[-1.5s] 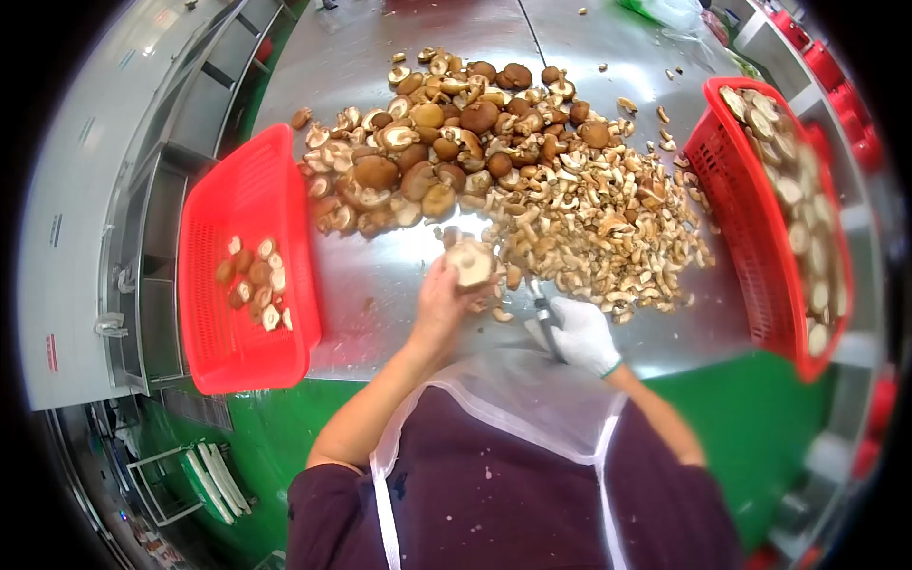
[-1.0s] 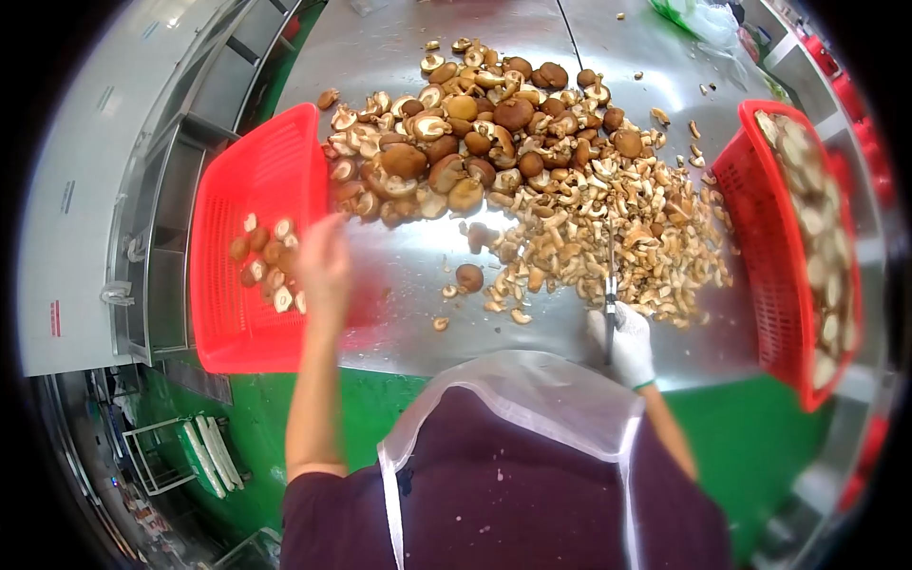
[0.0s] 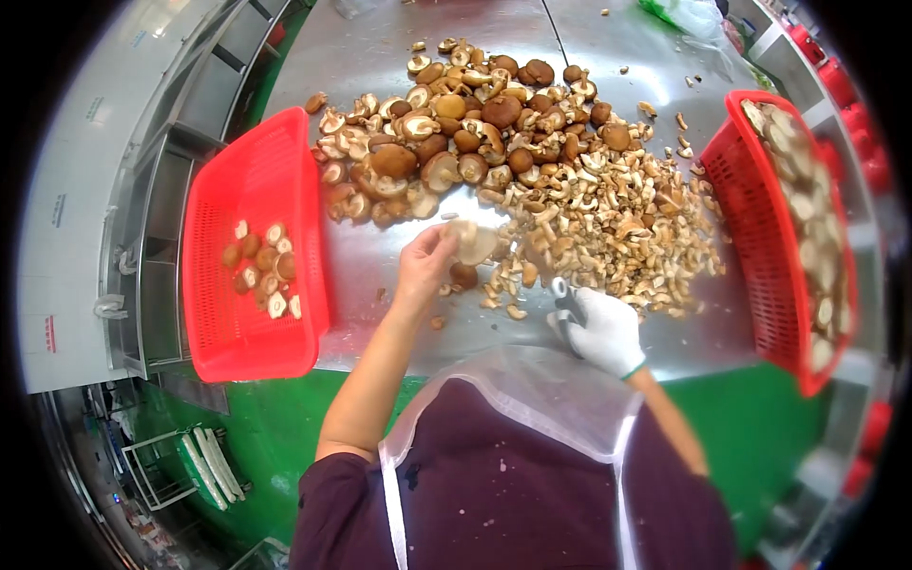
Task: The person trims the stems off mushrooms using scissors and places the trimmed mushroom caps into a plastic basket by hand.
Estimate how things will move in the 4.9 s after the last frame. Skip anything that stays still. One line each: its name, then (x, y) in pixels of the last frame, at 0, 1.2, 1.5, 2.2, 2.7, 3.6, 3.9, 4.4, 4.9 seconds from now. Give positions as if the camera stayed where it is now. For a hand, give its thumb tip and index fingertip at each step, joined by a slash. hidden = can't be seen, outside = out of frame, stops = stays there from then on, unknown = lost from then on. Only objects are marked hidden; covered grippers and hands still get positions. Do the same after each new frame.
metal scissors with black and white handles: (560, 289) (594, 281) (614, 280) (556, 294) (550, 288) (584, 276) (607, 268) (608, 262) (603, 285)
golden tan shiitake mushroom: (472, 242) (391, 227) (285, 237) stops
large brown shiitake mushroom: (440, 171) (440, 171) (440, 171) (485, 220) (504, 246) (497, 257) (472, 245) (287, 264) (287, 264)
left hand: (453, 233)/(457, 224) (380, 234)/(376, 211) (330, 220)/(319, 194) (472, 224)/(464, 219) (507, 265)/(492, 229) (500, 276)/(488, 241) (455, 251)/(469, 236) (354, 228)/(356, 209) (426, 203)/(428, 194)
right hand: (557, 317)/(574, 311) (575, 306)/(592, 314) (594, 307)/(607, 320) (556, 322)/(570, 316) (563, 312)/(580, 308) (563, 308)/(564, 320) (586, 296)/(577, 308) (587, 289)/(580, 301) (578, 312)/(579, 321)

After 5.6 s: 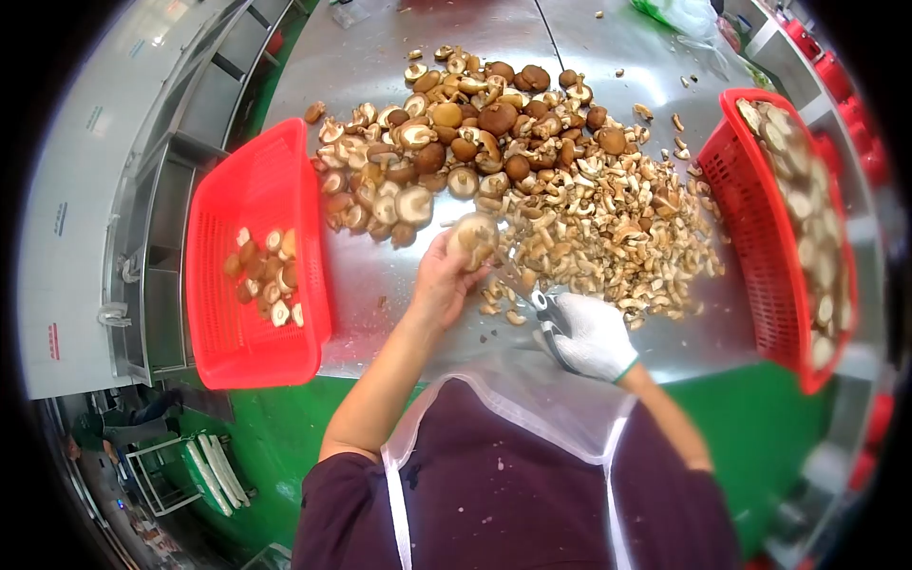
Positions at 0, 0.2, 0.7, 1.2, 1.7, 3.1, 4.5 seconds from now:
metal scissors with black and white handles: (539, 299) (540, 300) (548, 302) (605, 280) (593, 283) (546, 307) (546, 305)
wide brown shiitake mushroom: (475, 238) (472, 246) (504, 266) (417, 249) hidden hidden hidden
medium shiitake mushroom: (386, 209) (386, 209) (386, 209) (386, 209) (385, 197) (502, 273) hidden
round shiitake mushroom with cream gills: (415, 205) (415, 205) (415, 205) (415, 205) (415, 205) (415, 205) (479, 266)
left hand: (468, 250)/(467, 227) (478, 267)/(465, 240) (509, 293)/(510, 246) (412, 263)/(416, 235) (400, 211)/(393, 195) (502, 293)/(503, 262) (481, 293)/(481, 237)
right hand: (546, 328)/(558, 317) (551, 326)/(566, 320) (561, 322)/(579, 317) (581, 312)/(584, 319) (570, 314)/(575, 322) (559, 327)/(576, 326) (555, 331)/(574, 322)

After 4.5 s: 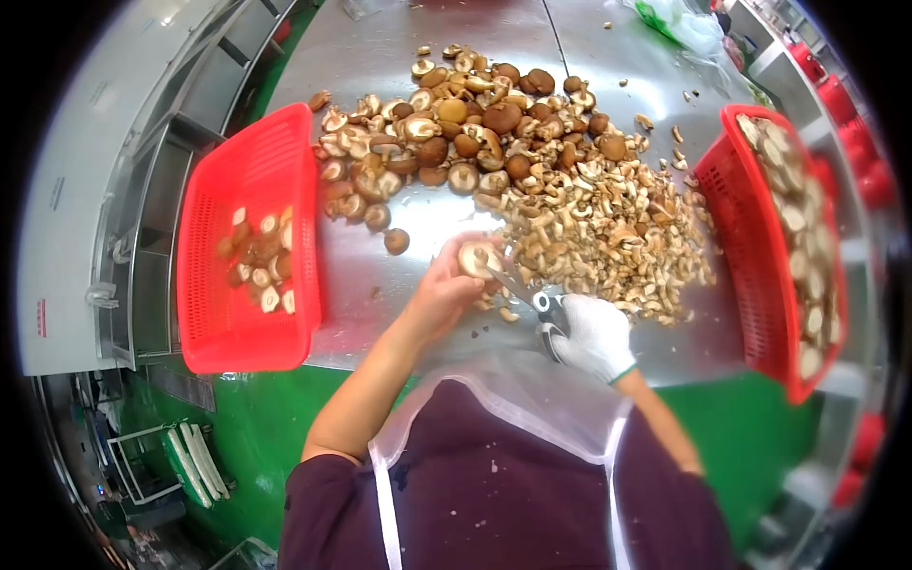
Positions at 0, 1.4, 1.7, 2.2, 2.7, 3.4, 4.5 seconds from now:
metal scissors with black and white handles: (542, 302) (563, 296) (556, 312) (530, 301) (529, 298) (576, 294) (558, 307)
small brown shiitake mushroom: (396, 241) (391, 238) (421, 242) (472, 252) (487, 255) hidden hidden
small shiitake mushroom: (376, 217) (376, 217) (376, 217) (376, 217) (376, 217) (411, 231) (459, 245)
left hand: (479, 284)/(482, 229) (398, 250)/(400, 235) (407, 228)/(422, 223) (461, 251)/(469, 229) (486, 268)/(488, 240) (408, 240)/(402, 224) (450, 226)/(466, 244)

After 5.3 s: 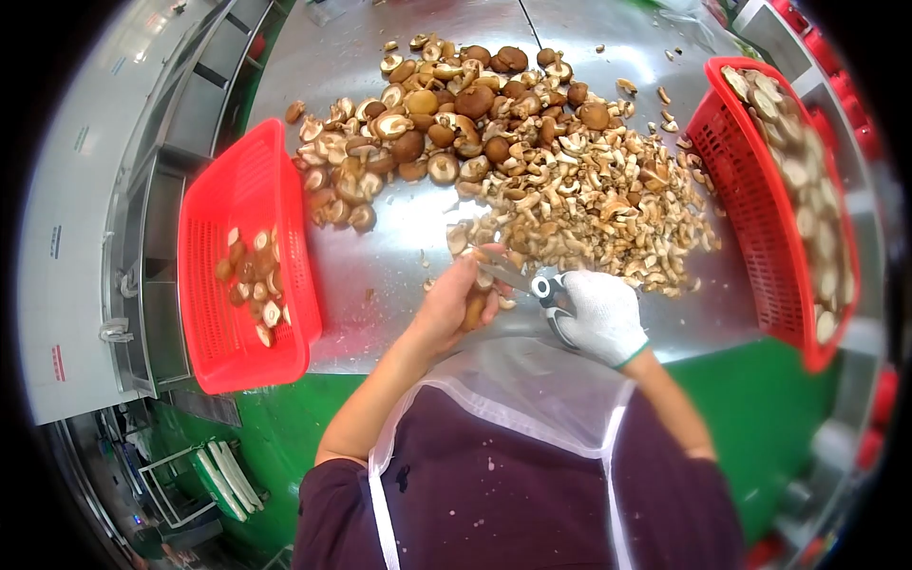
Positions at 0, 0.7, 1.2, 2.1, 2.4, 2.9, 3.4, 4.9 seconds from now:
metal scissors with black and white handles: (540, 286) (531, 303) (531, 308) (530, 284) (557, 255) (570, 236) (525, 276) (541, 296)
small dark brown shiitake mushroom: (473, 309) (483, 312) (475, 316) (500, 331) (509, 286) (507, 273) hidden (479, 262)
left hand: (465, 249)/(503, 248) (460, 258)/(488, 239) (490, 267)/(500, 247) (517, 301)/(514, 319) (509, 275)/(514, 278) (506, 282)/(508, 268) (511, 297)/(505, 294) (486, 275)/(475, 242)
right hand: (555, 307)/(566, 294) (546, 328)/(562, 324) (537, 340)/(560, 338) (533, 295)/(541, 276) (530, 292)/(530, 274) (552, 259)/(557, 245) (523, 280)/(533, 271) (553, 321)/(573, 318)

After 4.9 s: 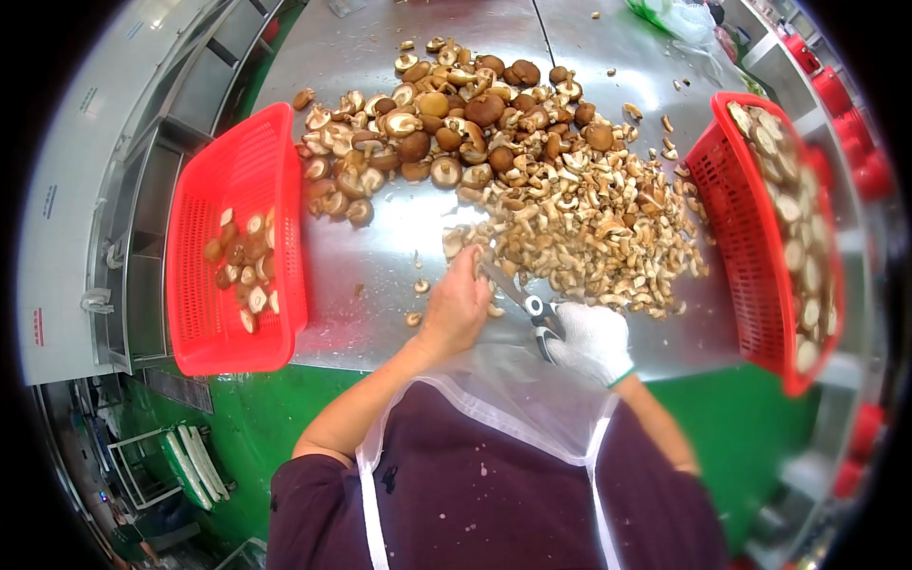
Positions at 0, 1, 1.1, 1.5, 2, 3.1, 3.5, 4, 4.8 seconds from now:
metal scissors with black and white handles: (533, 305) (588, 273) (588, 272) (571, 278) (561, 290) (541, 302) (536, 301) (535, 306) (543, 310)
small dark brown shiitake mushroom: (477, 266) (257, 253) hidden hidden hidden hidden hidden hidden hidden
pale mushroom piece: (453, 244) (453, 244) (453, 244) (446, 243) (444, 234) (483, 254) (502, 272) stops
left hand: (483, 279)/(474, 247) (248, 223)/(255, 223) (245, 247)/(237, 232) (443, 249)/(440, 233) (439, 222)/(454, 224) (480, 266)/(476, 244) (491, 287)/(487, 257) (494, 274)/(480, 239) (491, 273)/(481, 243)
right hand: (543, 331)/(563, 330) (565, 302)/(573, 300) (565, 301)/(575, 300) (553, 311)/(564, 309) (546, 321)/(561, 319) (549, 327)/(566, 321) (547, 322)/(562, 317) (541, 326)/(559, 331) (549, 331)/(566, 334)

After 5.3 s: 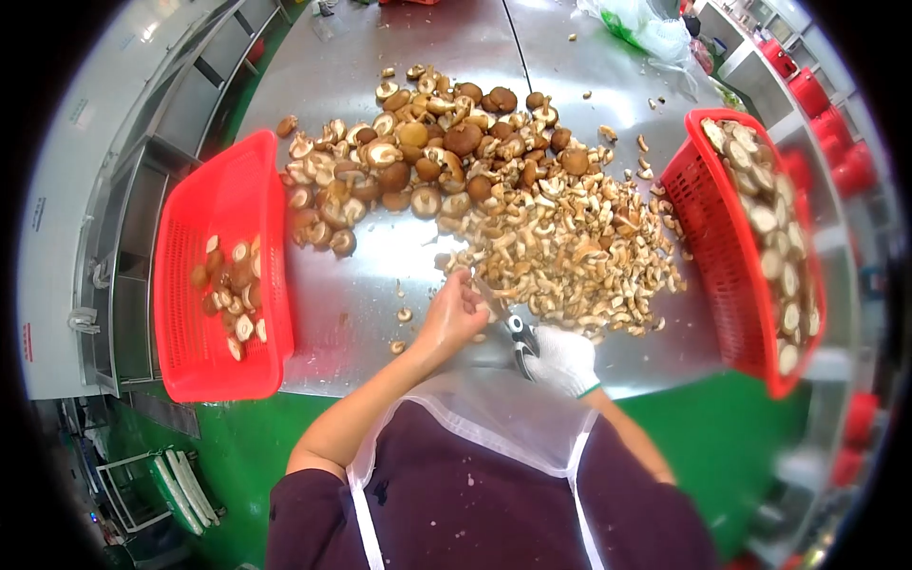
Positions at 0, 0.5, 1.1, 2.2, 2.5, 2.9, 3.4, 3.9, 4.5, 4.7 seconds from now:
metal scissors with black and white handles: (514, 325) (537, 319) (536, 319) (522, 320) (534, 321) (543, 323) (566, 323) (524, 312) hidden hidden
pale mushroom piece: (473, 285) (483, 270) (398, 268) (388, 281) (377, 281) hidden hidden hidden hidden hidden
left hand: (483, 311)/(466, 275) (472, 277)/(476, 259) (390, 284)/(408, 254) (396, 284)/(396, 283) (392, 287)/(382, 279) (449, 359)/(415, 308) (489, 208)/(463, 159) (346, 239)/(339, 232) (413, 278)/(407, 266) (414, 324)/(409, 315)
right hand: (519, 346)/(536, 348) (523, 347)/(540, 352) (526, 350)/(535, 355) (515, 349)/(531, 353) (521, 349)/(538, 357) (532, 351)/(542, 358) (547, 343)/(556, 356) (509, 339)/(527, 341) (474, 311)/(485, 307) (465, 308)/(476, 305)

